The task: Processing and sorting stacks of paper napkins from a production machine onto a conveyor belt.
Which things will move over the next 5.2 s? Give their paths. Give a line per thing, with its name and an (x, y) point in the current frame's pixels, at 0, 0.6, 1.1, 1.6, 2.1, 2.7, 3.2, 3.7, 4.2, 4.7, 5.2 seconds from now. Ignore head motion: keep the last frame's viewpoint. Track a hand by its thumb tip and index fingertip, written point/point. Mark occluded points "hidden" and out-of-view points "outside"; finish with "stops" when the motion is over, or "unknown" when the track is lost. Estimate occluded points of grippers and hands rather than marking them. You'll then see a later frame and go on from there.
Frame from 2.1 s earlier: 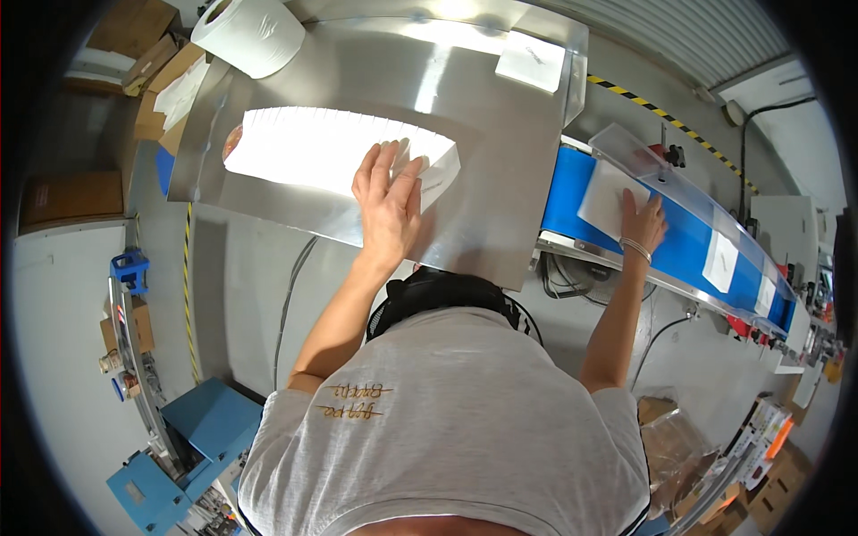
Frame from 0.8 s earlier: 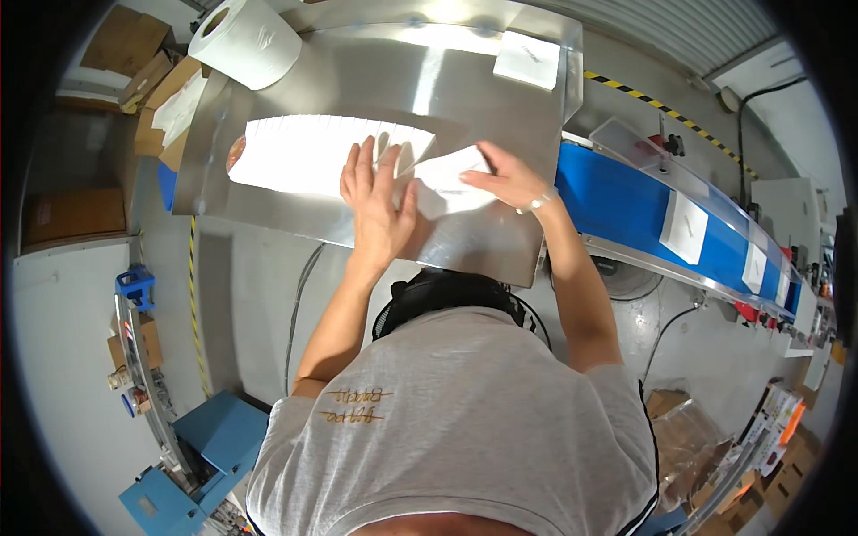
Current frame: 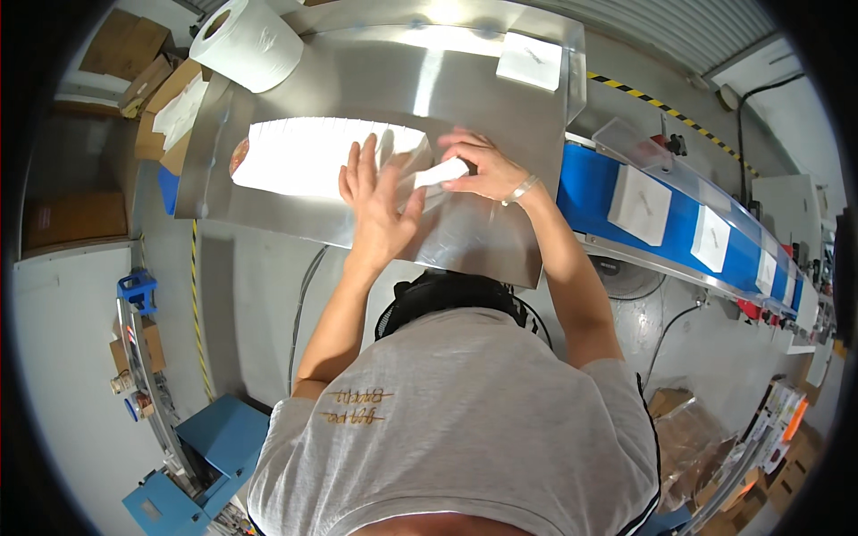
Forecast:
row of white folded napkins: (328, 158) (327, 164) (318, 164) (320, 164) (314, 160) (305, 159) (309, 160) (300, 158) stops
white napkin bundle: (440, 174) (729, 253) (729, 253) (729, 253) (729, 253) (729, 253) (729, 253) hidden hidden hidden hidden
white napkin bundle: hidden hidden (474, 185) (731, 261) (731, 261) (731, 261) (731, 261) (731, 261) (731, 261) hidden hidden
white napkin bundle: hidden hidden hidden (330, 179) (532, 175) (735, 250) (735, 250) (735, 250) (735, 250) (735, 250) hidden
white napkin bundle: hidden hidden hidden hidden hidden (257, 199) (589, 183) (688, 218) stops
white napkin bundle: hidden hidden hidden hidden hidden hidden hidden (345, 168) (583, 176) (709, 225) (709, 225)
white napkin bundle: hidden hidden hidden hidden hidden hidden hidden hidden hidden (406, 169) (632, 196)
left hand: (406, 191)/(405, 163) (386, 190)/(398, 167) (375, 184)/(373, 155) (381, 191)/(391, 167) (364, 181)/(367, 154) (380, 183)/(381, 154) (352, 179)/(359, 157) (353, 176)/(350, 145) (346, 177)/(354, 154) (340, 173)/(336, 145) (335, 173)/(343, 152)
right hand: (452, 187)/(444, 153) (573, 168)/(599, 145) (511, 165)/(516, 159) (486, 172)/(487, 132) (572, 169)/(575, 175) (425, 168)/(417, 137) (611, 169)/(634, 171) (411, 163)/(410, 140) (594, 170)/(618, 157) (433, 159)/(437, 148) (573, 157)/(594, 142)

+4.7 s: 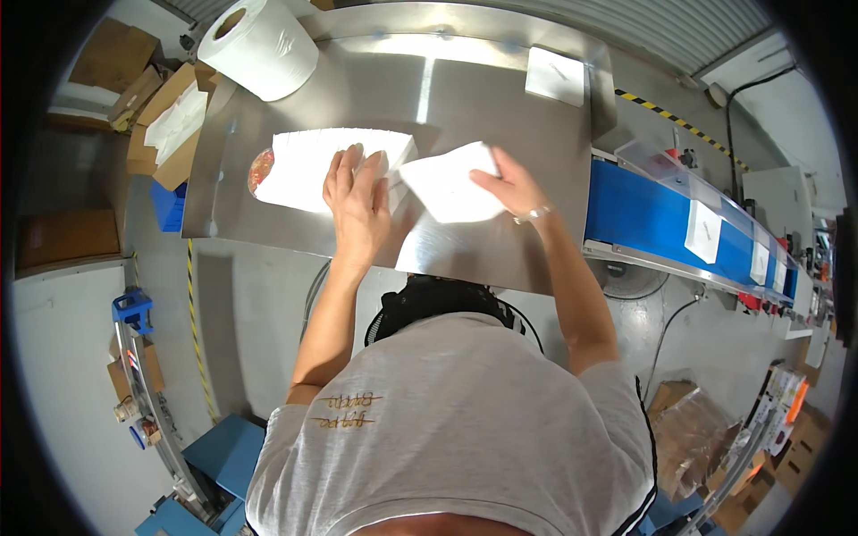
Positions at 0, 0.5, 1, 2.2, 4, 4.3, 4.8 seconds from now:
white napkin bundle: (452, 184) (655, 211) (655, 211) (655, 211) hidden hidden hidden
white napkin bundle: hidden hidden (450, 177) (780, 274) (780, 274) (780, 274) hidden
white napkin bundle: hidden hidden hidden (579, 185) (748, 251) stops
white napkin bundle: hidden hidden hidden hidden (385, 171) (580, 187) (731, 236)
left hand: (384, 186)/(381, 157) (378, 185)/(388, 164) (368, 183)/(365, 156) (353, 181)/(356, 155) (334, 179)/(327, 156) (332, 179)/(333, 157) (338, 184)/(341, 164)
right hand: (475, 174)/(475, 162) (602, 173)/(621, 159) (474, 170)/(474, 162) (603, 180)/(608, 194) (452, 167)/(456, 162) (601, 184)/(604, 186) (561, 163)/(572, 149)

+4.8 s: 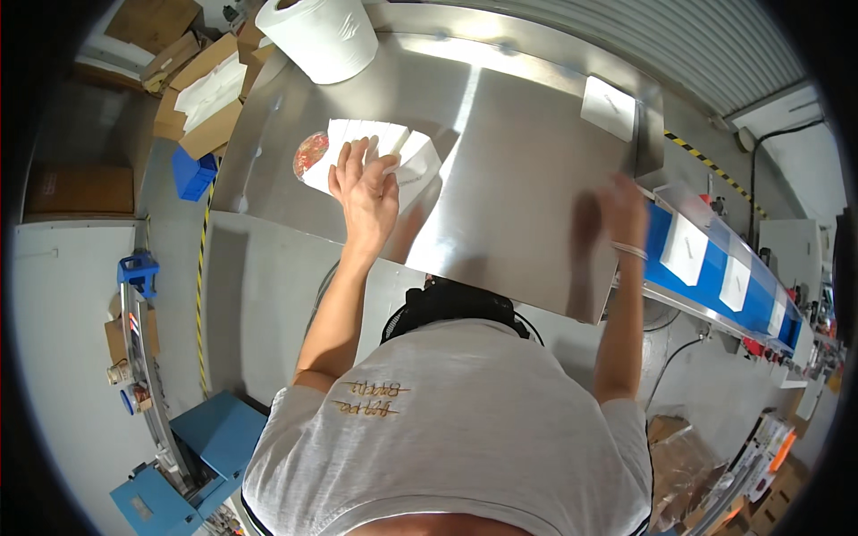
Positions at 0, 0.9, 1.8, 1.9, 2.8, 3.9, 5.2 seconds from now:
row of white folded napkins: (373, 158) (365, 158) (364, 156) (365, 156) (361, 159) (365, 148) (555, 245)
white napkin bundle: hidden (646, 226) (716, 267) (716, 267) (716, 267) (716, 267) hidden
white napkin bundle: hidden hidden (612, 213) (642, 221) (717, 265) (717, 265) hidden
white napkin bundle: hidden hidden hidden hidden (511, 179) (794, 330) (794, 330)
left hand: (387, 181)/(394, 162) (369, 176)/(374, 154) (357, 167)/(359, 146) (359, 168)/(362, 149) (349, 169)/(327, 139) (361, 177)/(361, 156) (536, 245)/(535, 220)
right hand: (601, 192)/(613, 179) (651, 218)/(670, 221) (629, 210)/(633, 204) (656, 221)/(671, 215) (528, 170)/(532, 169) (411, 146)/(407, 119) (679, 234)/(684, 234)

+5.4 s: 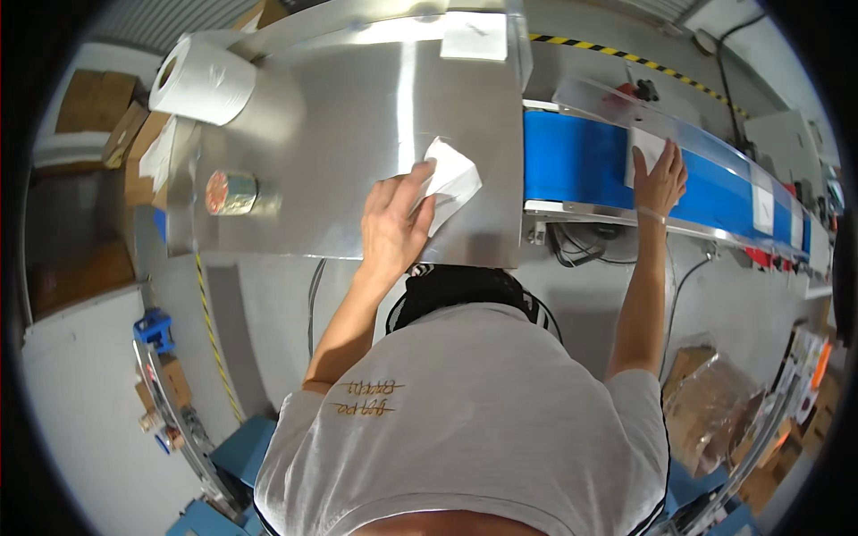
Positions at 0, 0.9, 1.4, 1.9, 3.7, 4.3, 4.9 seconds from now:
row of white folded napkins: (448, 181) (435, 158) (489, 175) (551, 194) hidden hidden hidden
white napkin bundle: (646, 158) (759, 208) (759, 208) (759, 208) hidden hidden hidden
white napkin bundle: hidden (469, 187) (659, 168) (735, 194) hidden hidden hidden
left hand: (429, 201)/(429, 171) (433, 200)/(439, 179) (446, 196)/(470, 175) (533, 171)/(538, 140) outside outside outside
right hand: (630, 150)/(660, 139) (475, 187)/(471, 163) (661, 159)/(679, 155) (568, 182)/(565, 168) (420, 371)/(427, 368) (394, 387)/(397, 387) (396, 399)/(399, 398)

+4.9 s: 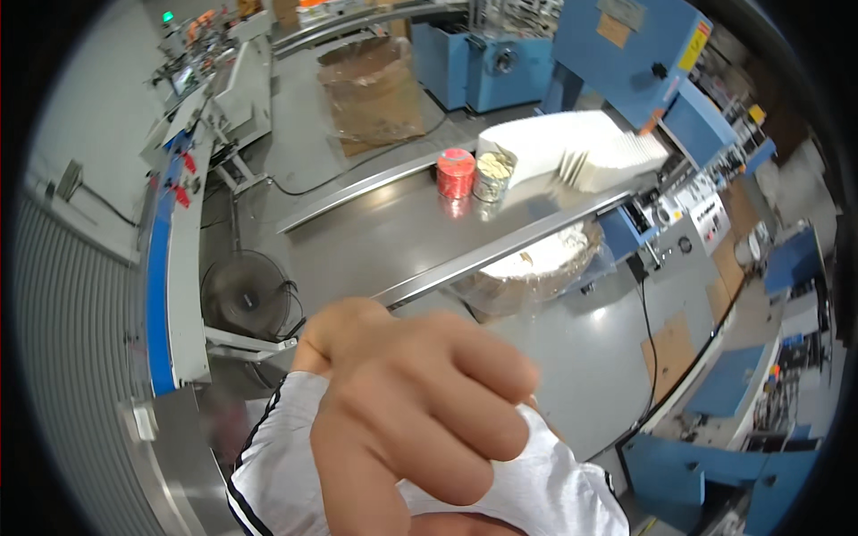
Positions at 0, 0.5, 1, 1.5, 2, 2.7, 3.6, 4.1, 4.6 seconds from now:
red can: (456, 174) (456, 174) (454, 174) (440, 221) (504, 233) (561, 189) (567, 186) (557, 185) (568, 183)
left hand: outside (515, 403)/(612, 379) (467, 180)/(467, 145) (461, 221)/(444, 179) (517, 228)/(524, 200) (572, 195)/(568, 164) (577, 196)/(575, 168) (569, 193)/(565, 165) (580, 193)/(571, 163)
right hand: (502, 402)/(501, 399) (568, 276)/(566, 275) (555, 171)/(554, 156) (561, 168)/(559, 151) (577, 181)/(577, 175) (594, 202)/(597, 194) (590, 206)/(588, 202) (592, 207)/(589, 198) (594, 204)/(596, 199)

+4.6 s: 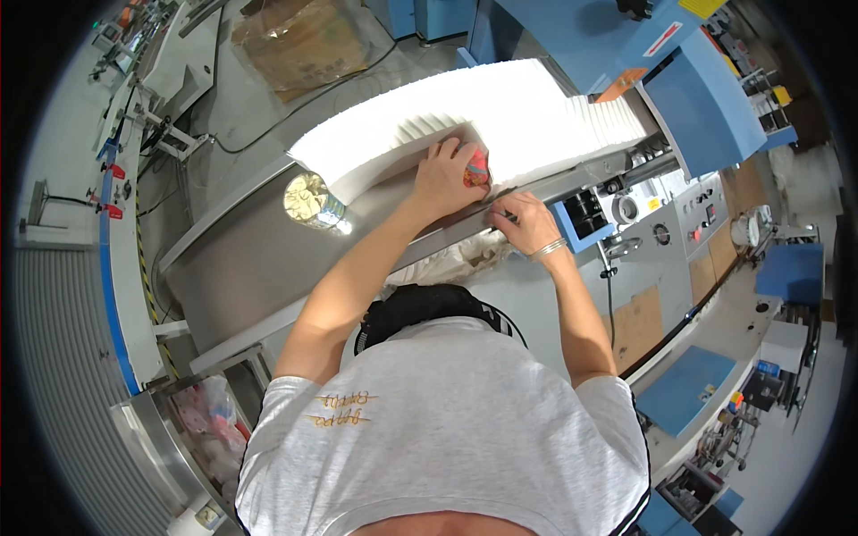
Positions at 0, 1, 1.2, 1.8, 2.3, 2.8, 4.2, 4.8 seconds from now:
red can: (475, 169) (455, 198) (449, 201) (459, 171) (459, 179) (462, 192) (449, 174) (449, 174)
left hand: (481, 192)/(473, 146) (463, 214)/(452, 170) (462, 220)/(453, 178) (474, 196)/(470, 157) (469, 199)/(461, 154) (478, 200)/(457, 152) (427, 226)/(422, 193) (300, 179)/(302, 175)
right hand: (495, 214)/(500, 206) (504, 194)/(518, 198) (503, 199)/(519, 205) (490, 224)/(507, 221) (481, 224)/(499, 204) (475, 227)/(486, 216) (444, 229)/(448, 217) (364, 241)/(363, 231)

